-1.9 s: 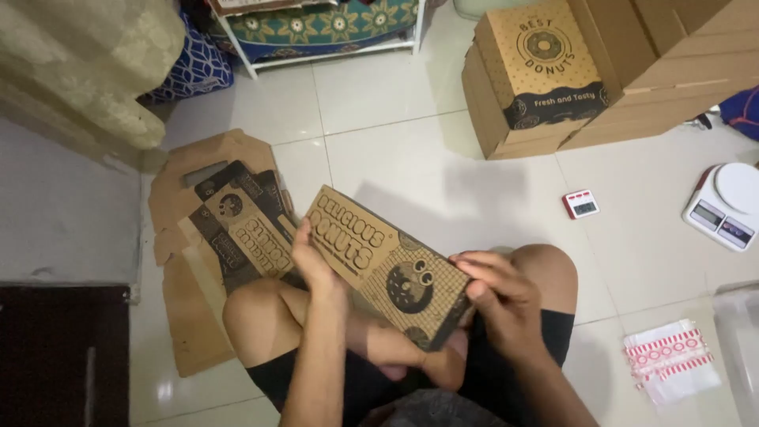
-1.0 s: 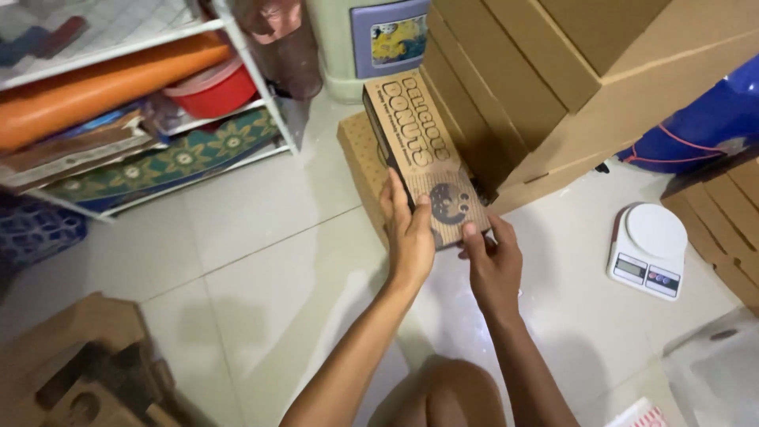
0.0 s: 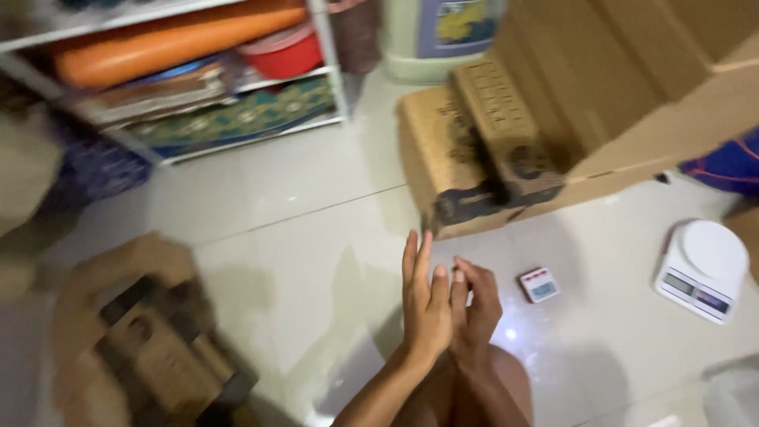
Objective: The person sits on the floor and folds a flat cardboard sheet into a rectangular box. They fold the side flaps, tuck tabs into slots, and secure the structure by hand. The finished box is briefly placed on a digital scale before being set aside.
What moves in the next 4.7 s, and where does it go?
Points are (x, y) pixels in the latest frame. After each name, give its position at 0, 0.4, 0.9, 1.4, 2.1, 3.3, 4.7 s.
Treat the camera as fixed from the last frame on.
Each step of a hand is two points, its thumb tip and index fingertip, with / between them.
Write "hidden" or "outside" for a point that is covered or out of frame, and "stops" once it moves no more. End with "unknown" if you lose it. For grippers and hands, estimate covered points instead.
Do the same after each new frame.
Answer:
flat printed donut box sheet: (166, 362) (166, 362) (168, 366) (167, 364) (245, 276) (305, 318) (299, 323)
left hand: (438, 267)/(427, 235) (265, 376)/(253, 353) (134, 408)/(128, 392) (122, 413)/(99, 407) (211, 326)/(238, 314) (310, 341)/(299, 306) (320, 340)/(311, 306)
right hand: (461, 276)/(459, 261) (274, 368)/(262, 358) (210, 405)/(220, 361) (204, 397)/(219, 366) (302, 364)/(286, 361) (360, 344)/(385, 310) (309, 299)/(322, 267)

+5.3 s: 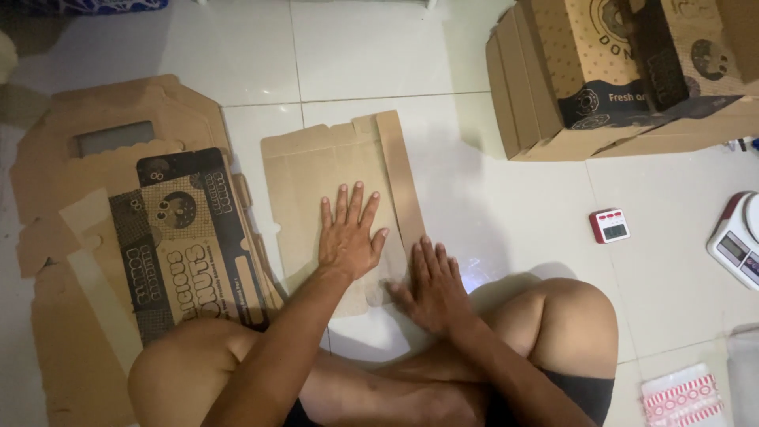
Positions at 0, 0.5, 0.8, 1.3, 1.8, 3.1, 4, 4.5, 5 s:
flat printed donut box sheet: (344, 213) (343, 214) (350, 213) (350, 216) (397, 213) (359, 221) (371, 215) (397, 210) (392, 209)
left hand: (387, 229)/(376, 196) (385, 231)/(377, 197) (386, 230)/(377, 197) (386, 230)/(377, 198) (399, 240)/(391, 203) unknown
right hand: (390, 285)/(416, 248) (392, 231)/(408, 205) (382, 182)/(401, 157) (380, 169)/(397, 136) (461, 218)/(457, 230) (354, 320)/(373, 249) (351, 310)/(343, 292) (411, 232)/(444, 200) (400, 233)/(410, 201)

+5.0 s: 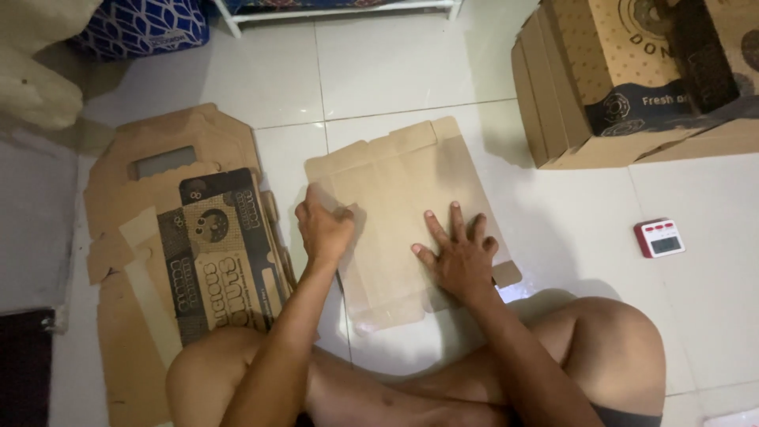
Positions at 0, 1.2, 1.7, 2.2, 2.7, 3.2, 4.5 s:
flat printed donut box sheet: (409, 223) (412, 226) (423, 229) (442, 218) (444, 218) (441, 219) (436, 221)
left hand: (347, 212)/(311, 186) (381, 211)/(356, 185) (394, 228)/(381, 214) (407, 257)/(391, 220) (413, 250)/(404, 210) (396, 188)/(382, 162) (395, 176)/(391, 151)
right hand: (417, 248)/(428, 215) (418, 241)/(436, 221) (431, 225)/(449, 205) (431, 226)/(450, 197) (425, 239)/(434, 199) (432, 229)/(450, 187) (421, 241)/(428, 204)

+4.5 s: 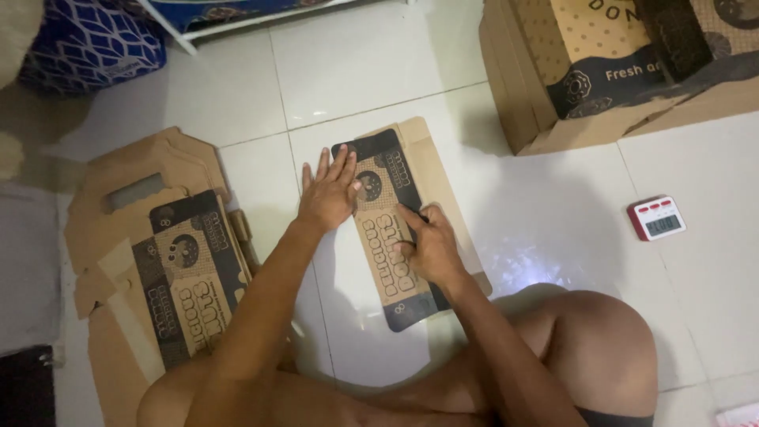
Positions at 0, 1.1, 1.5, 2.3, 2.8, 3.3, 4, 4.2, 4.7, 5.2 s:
flat printed donut box sheet: (408, 223) (441, 202) (433, 205) (451, 204) (454, 202) (451, 207) (447, 212) (452, 208) (390, 198) (388, 197)
left hand: (360, 182)/(355, 155) (380, 240)/(379, 204) (345, 221)/(334, 190) (374, 224)/(374, 197) (372, 186)/(375, 164) (381, 238)/(381, 204) (391, 258)/(377, 201) (371, 212)/(370, 187) (269, 196)/(257, 194) (334, 266)/(324, 252)
right hand: (395, 246)/(399, 206) (396, 221)/(404, 183) (362, 256)/(355, 239) (373, 247)/(380, 216) (388, 239)/(382, 217) (386, 253)/(389, 223) (397, 300)/(391, 246) (400, 299)/(395, 244) (383, 293)/(347, 261) (391, 265)/(402, 268)

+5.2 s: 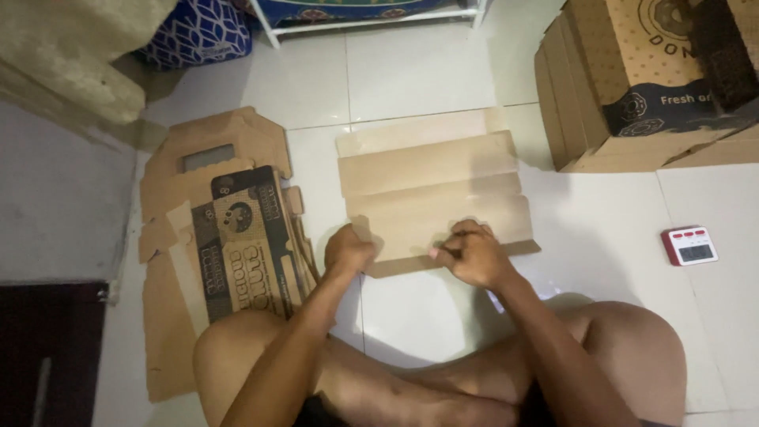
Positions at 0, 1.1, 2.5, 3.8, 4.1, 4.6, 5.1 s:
flat printed donut box sheet: (434, 193) (448, 203) (446, 206) (456, 205) (454, 202) (455, 205) (463, 206)
left hand: (373, 251)/(363, 238) (379, 228)/(387, 210) (368, 268)/(369, 210) (379, 214)/(356, 197) (371, 209)/(351, 195) (380, 211)/(367, 198) (401, 227)/(397, 217)
right hand: (431, 253)/(438, 260) (408, 260)/(417, 223) (408, 263)/(417, 225) (403, 278)/(399, 262) (409, 271)/(398, 247) (405, 266)/(399, 237) (409, 267)/(407, 228)

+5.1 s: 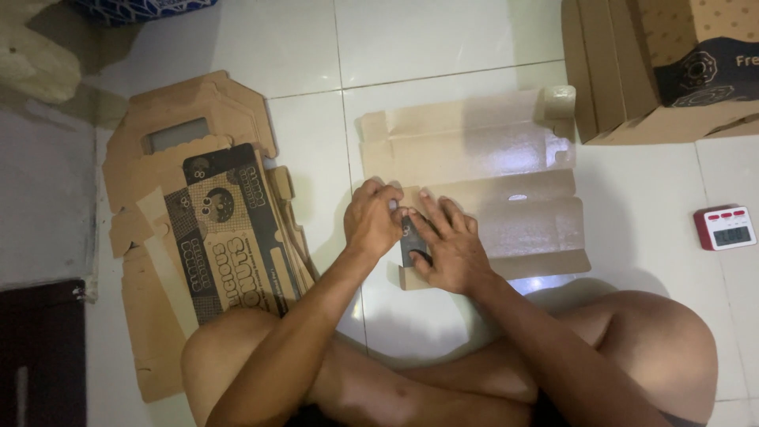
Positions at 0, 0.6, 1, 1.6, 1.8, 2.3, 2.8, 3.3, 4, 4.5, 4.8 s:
flat printed donut box sheet: (474, 187) (484, 222) (490, 225) (494, 227) (494, 228) (494, 227) (468, 229) (429, 228) (423, 228) stops
left hand: (404, 211)/(399, 200) (381, 186)/(354, 166) (407, 192)/(395, 202) (404, 196)/(403, 165) (401, 175)/(404, 151) (375, 143)/(369, 114) (459, 252)/(470, 195) (483, 235)/(477, 193) (464, 235)/(456, 174) (457, 227)/(467, 184) (468, 240)/(467, 185)
right hand: (414, 257)/(411, 213) (409, 258)/(413, 250) (408, 259)/(415, 207) (408, 260)/(412, 212) (409, 263)/(411, 213) (412, 254)/(415, 203) (547, 191)/(580, 170) (496, 193)/(510, 180) (454, 208)/(473, 182) (440, 222)/(477, 199) (454, 189)/(475, 167)

